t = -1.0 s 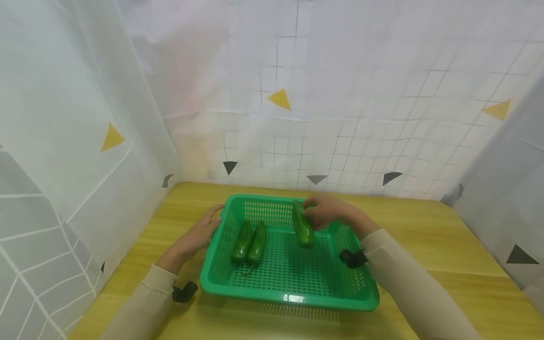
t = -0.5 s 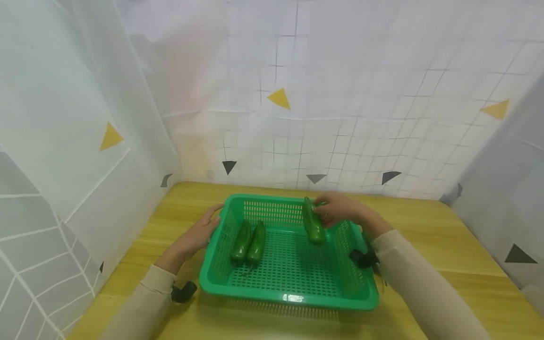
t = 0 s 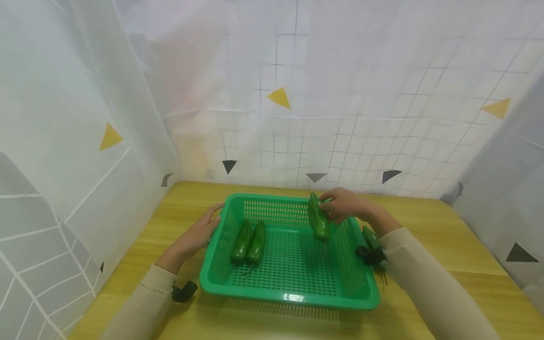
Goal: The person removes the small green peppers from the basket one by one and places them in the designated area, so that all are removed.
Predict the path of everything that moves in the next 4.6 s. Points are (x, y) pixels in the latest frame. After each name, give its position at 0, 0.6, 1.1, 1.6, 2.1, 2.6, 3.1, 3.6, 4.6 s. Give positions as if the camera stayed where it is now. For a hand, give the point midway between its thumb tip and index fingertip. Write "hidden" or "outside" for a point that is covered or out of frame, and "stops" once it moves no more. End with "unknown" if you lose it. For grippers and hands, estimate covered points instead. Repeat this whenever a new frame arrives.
small green pepper: (320, 219) (330, 217) (338, 217) (345, 216) (350, 216) (358, 216) (363, 215) (368, 217) (379, 226)
right hand: (325, 205) (335, 203) (344, 203) (350, 202) (356, 202) (363, 203) (369, 201) (374, 205) (385, 213)

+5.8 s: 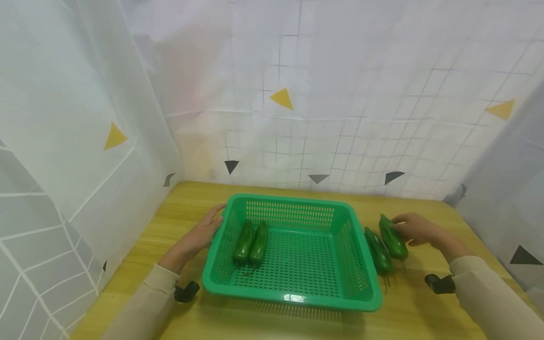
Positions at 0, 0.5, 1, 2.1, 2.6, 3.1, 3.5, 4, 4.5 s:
right hand: (399, 226) (400, 231) (399, 235) (398, 223) (388, 216) (381, 209) (375, 202) (369, 198) (356, 190)

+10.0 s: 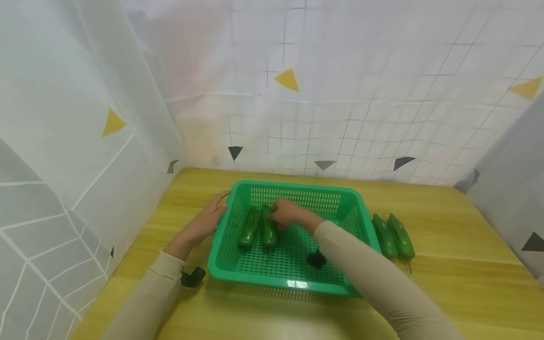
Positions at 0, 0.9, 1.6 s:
small green pepper: (269, 229) (278, 219) (290, 214)
right hand: (275, 218) (284, 207) (297, 201)

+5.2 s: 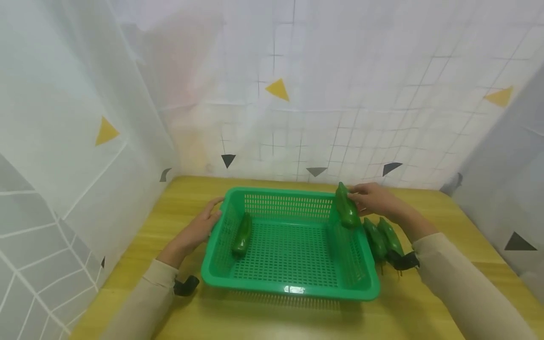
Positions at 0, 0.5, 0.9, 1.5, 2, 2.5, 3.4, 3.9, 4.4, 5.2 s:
small green pepper: (347, 208) (354, 210) (361, 212) (374, 215) (379, 218) (389, 227) (407, 231) (408, 236) (408, 239) (408, 243)
right hand: (352, 195) (360, 198) (367, 199) (381, 202) (384, 206) (392, 212) (412, 215) (415, 221) unknown

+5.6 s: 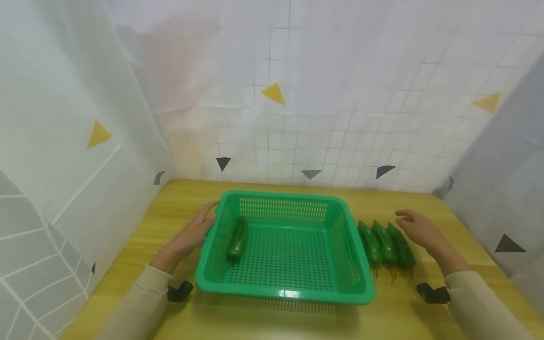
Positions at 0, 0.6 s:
right hand: (402, 216) (383, 203)

